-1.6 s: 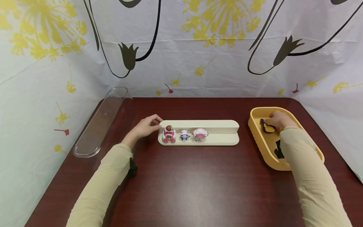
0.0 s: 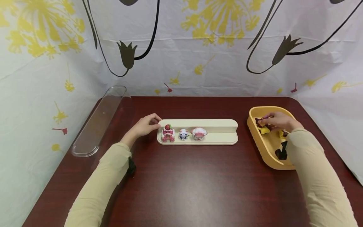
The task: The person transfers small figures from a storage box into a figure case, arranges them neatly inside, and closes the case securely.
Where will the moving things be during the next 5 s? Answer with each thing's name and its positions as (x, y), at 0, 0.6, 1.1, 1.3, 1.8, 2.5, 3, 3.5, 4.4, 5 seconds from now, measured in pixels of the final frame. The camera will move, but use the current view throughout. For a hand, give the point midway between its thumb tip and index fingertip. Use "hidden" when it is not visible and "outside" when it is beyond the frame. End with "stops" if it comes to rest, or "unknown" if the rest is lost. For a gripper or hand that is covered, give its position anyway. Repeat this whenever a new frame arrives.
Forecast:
yellow figure with purple hat: (263, 125) (265, 117) (259, 107) (254, 105) (235, 108) (218, 122) (216, 129) stops
right hand: (264, 121) (266, 113) (261, 103) (256, 102) (238, 106) (220, 123) (219, 130) (218, 133) (221, 132) (225, 123)

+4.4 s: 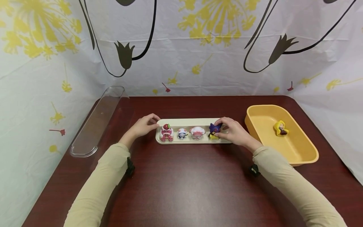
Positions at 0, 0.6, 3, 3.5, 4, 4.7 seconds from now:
round-headed yellow figure: (281, 129) (281, 129) (277, 128) (275, 128) (270, 121) (262, 110)
right hand: (219, 131) (223, 122) (278, 123) (274, 124) unknown

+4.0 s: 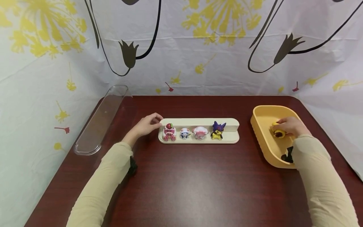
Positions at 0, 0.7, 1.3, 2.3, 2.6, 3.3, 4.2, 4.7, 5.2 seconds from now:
round-headed yellow figure: (274, 122) (266, 111) (247, 111) (231, 131) stops

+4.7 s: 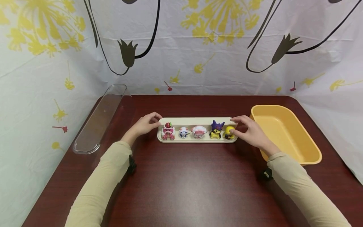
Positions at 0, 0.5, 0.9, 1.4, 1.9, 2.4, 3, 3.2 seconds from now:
clear plastic case cover: (104, 121) (104, 121) (104, 121) (104, 121) (104, 121) (109, 126) (112, 127) (115, 121)
left hand: (164, 121) (164, 121) (163, 119) (159, 123) (116, 118) (107, 121) (103, 114) (101, 111)
right hand: (235, 125) (244, 122) (242, 131) (239, 136) stops

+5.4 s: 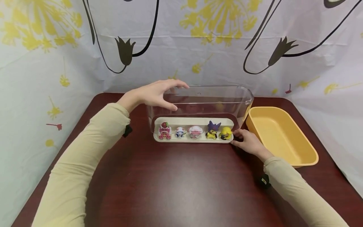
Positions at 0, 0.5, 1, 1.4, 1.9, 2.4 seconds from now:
clear plastic case cover: (199, 108) (200, 113) (201, 114) (198, 113) (197, 116) (197, 118)
left hand: (187, 98) (189, 101) (189, 104) (188, 104) (189, 108) (187, 112)

